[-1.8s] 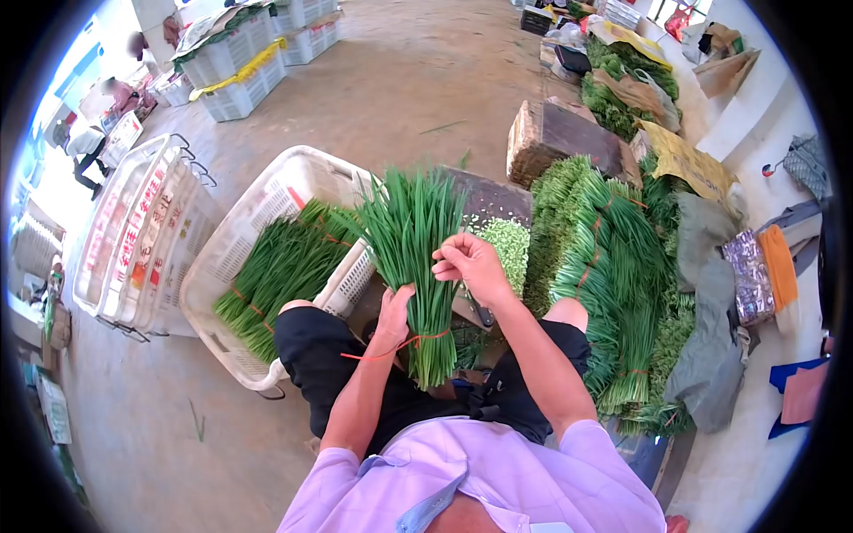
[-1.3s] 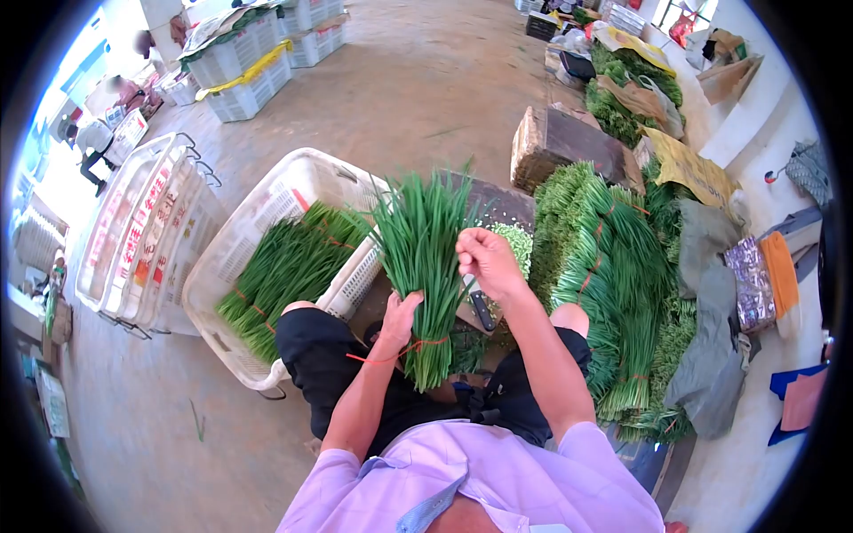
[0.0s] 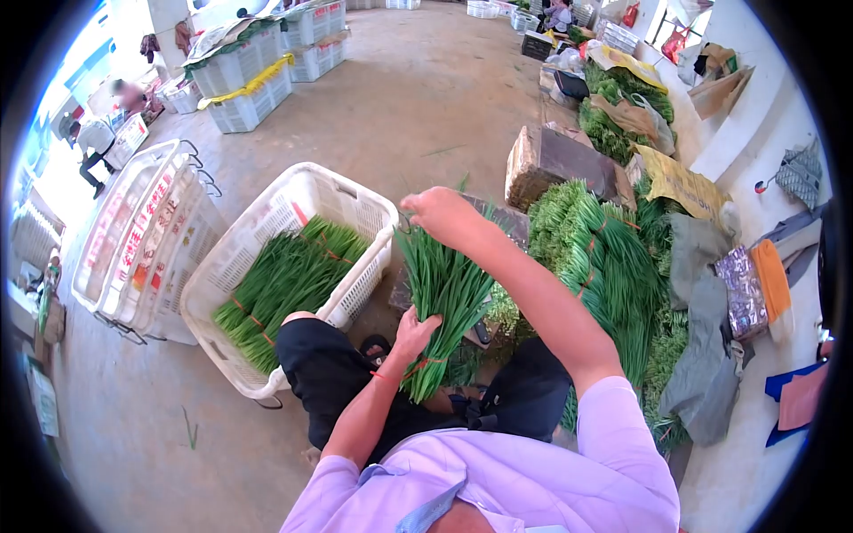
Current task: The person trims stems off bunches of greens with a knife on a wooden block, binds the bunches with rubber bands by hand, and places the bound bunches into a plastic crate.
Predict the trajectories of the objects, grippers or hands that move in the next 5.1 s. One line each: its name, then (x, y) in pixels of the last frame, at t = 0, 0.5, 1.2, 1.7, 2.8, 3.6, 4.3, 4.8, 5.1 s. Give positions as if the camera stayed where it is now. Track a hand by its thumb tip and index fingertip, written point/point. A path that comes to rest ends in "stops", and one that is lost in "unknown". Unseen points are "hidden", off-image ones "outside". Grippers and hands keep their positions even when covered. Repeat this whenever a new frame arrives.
bunch of green chives tied with a red band: (437, 300) (421, 290) (442, 282) (415, 286) (412, 286) (401, 281) (384, 282) (373, 278) (372, 274)
left hand: (438, 317)/(441, 305) (415, 293)/(423, 289) (407, 297)/(417, 283) (401, 286)/(424, 286) (401, 287)/(418, 286) (390, 283)/(409, 282) (375, 279)/(394, 276) (362, 279)/(380, 274) (360, 279)/(372, 272)
right hand: (412, 213)/(406, 203) (478, 350)/(464, 320) (453, 271)/(450, 260) (432, 305)/(437, 298) (435, 293)/(436, 294) (451, 291)/(451, 290) (449, 362)/(455, 360) (492, 304)/(492, 306) (477, 373)/(475, 363)

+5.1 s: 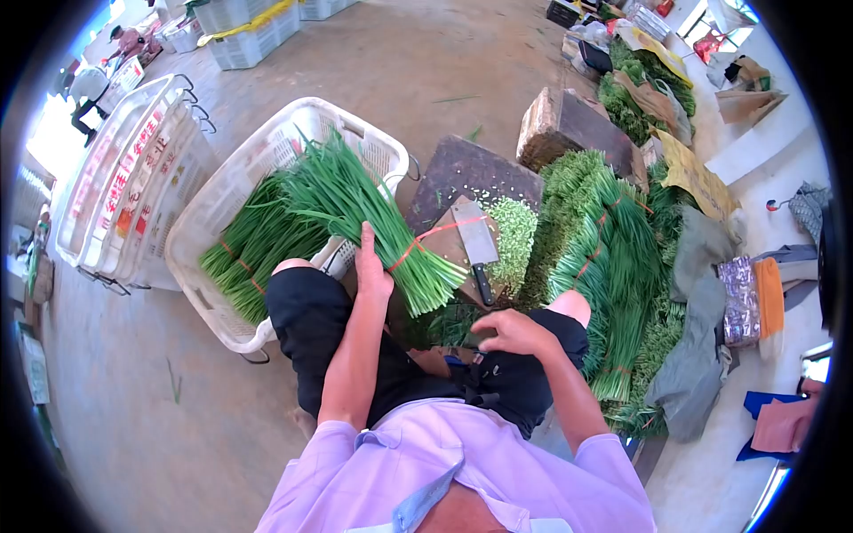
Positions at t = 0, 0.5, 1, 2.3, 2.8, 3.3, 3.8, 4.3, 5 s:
bunch of green chives tied with a red band: (376, 221) (375, 216) (380, 223) (387, 228) (414, 230) (412, 228) (419, 226) (422, 225) (420, 235)
left hand: (363, 225)/(376, 218) (376, 230)/(383, 225) (371, 227)/(390, 220) (379, 230)/(398, 224) (390, 239)/(397, 235) (392, 243)/(398, 240) (406, 247)/(405, 245) (409, 248)/(408, 246) (395, 242)/(408, 238)
right hand: (481, 338)/(479, 328) (413, 271)/(415, 270) (446, 275)/(450, 269) (440, 303)/(435, 302) (428, 240)/(434, 216) (451, 227)/(476, 200) (433, 202)/(434, 196) (440, 199)/(439, 191) (488, 243)/(478, 243)

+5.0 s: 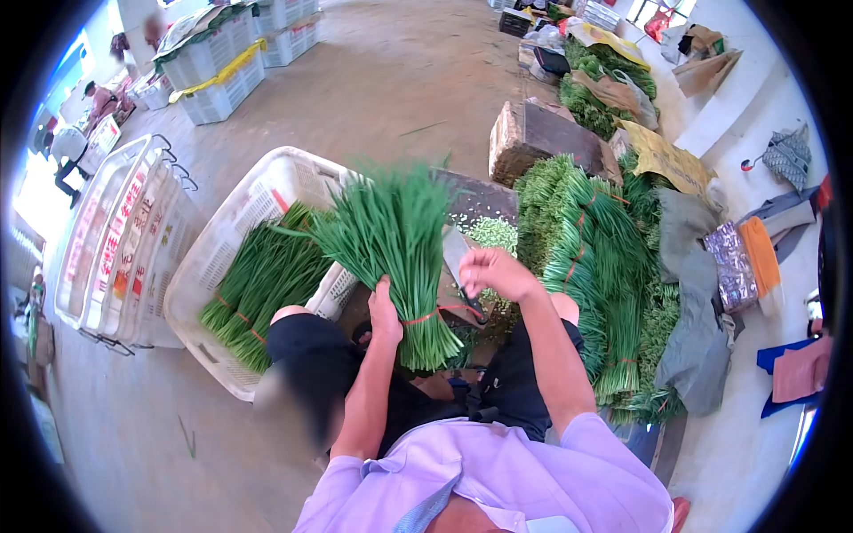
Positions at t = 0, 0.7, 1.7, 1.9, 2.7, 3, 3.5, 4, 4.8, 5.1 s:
bunch of green chives tied with a red band: (405, 266) (415, 269) (420, 270) (419, 270) (405, 269) (408, 268) (407, 268) (406, 271) (388, 271) (394, 272)
left hand: (383, 277)/(395, 271) (396, 281)/(395, 273) (407, 284)/(398, 272) (403, 285)/(398, 273) (401, 285)/(395, 274) (404, 286)/(396, 276) (402, 285)/(394, 274) (400, 285)/(391, 275) (381, 280)/(372, 273) (387, 283)/(378, 275)
right hand: (468, 265)/(459, 267) (433, 275)/(437, 258) (437, 280)/(438, 266) (437, 280)/(438, 266) (427, 272)/(428, 268) (424, 267)/(428, 262) (427, 273)/(426, 273) (422, 287)/(422, 285) (429, 353)/(427, 354) (411, 318)/(409, 306)

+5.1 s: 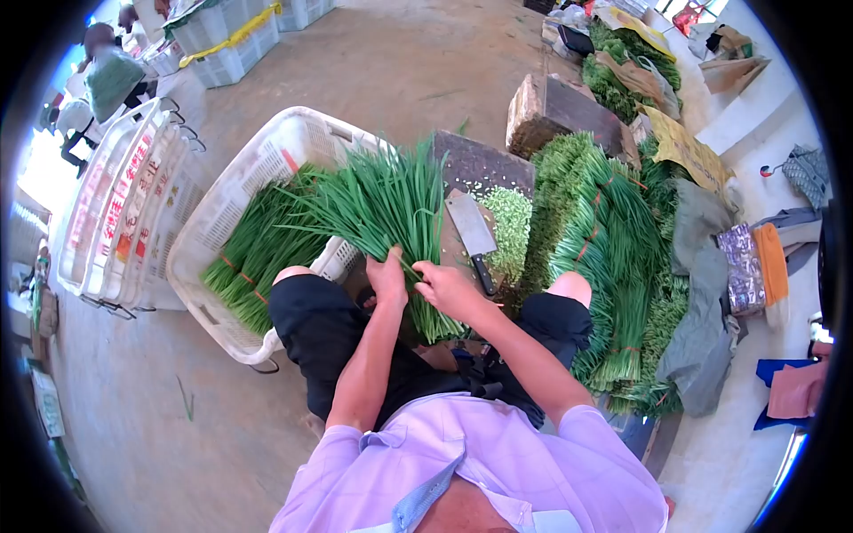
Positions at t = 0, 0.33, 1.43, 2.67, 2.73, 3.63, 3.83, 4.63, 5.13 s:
bunch of green chives tied with a red band: (404, 236) (404, 235) (396, 234) (417, 236) (416, 237) (423, 238) stops
left hand: (396, 247)/(387, 238) (395, 246)/(387, 238) (388, 241)/(379, 232) (399, 245)/(399, 237) (399, 245)/(399, 238) (420, 247)/(404, 230) (418, 245)/(411, 233) (415, 243)/(413, 233) (408, 240)/(414, 235)
right hand: (419, 284)/(418, 271) (427, 255)/(429, 261) (518, 184)/(515, 180) (421, 259)/(437, 233) (419, 258)/(435, 230) (427, 247)/(437, 232) (429, 247)/(440, 233) (421, 275)/(434, 247) (441, 253)/(443, 239)

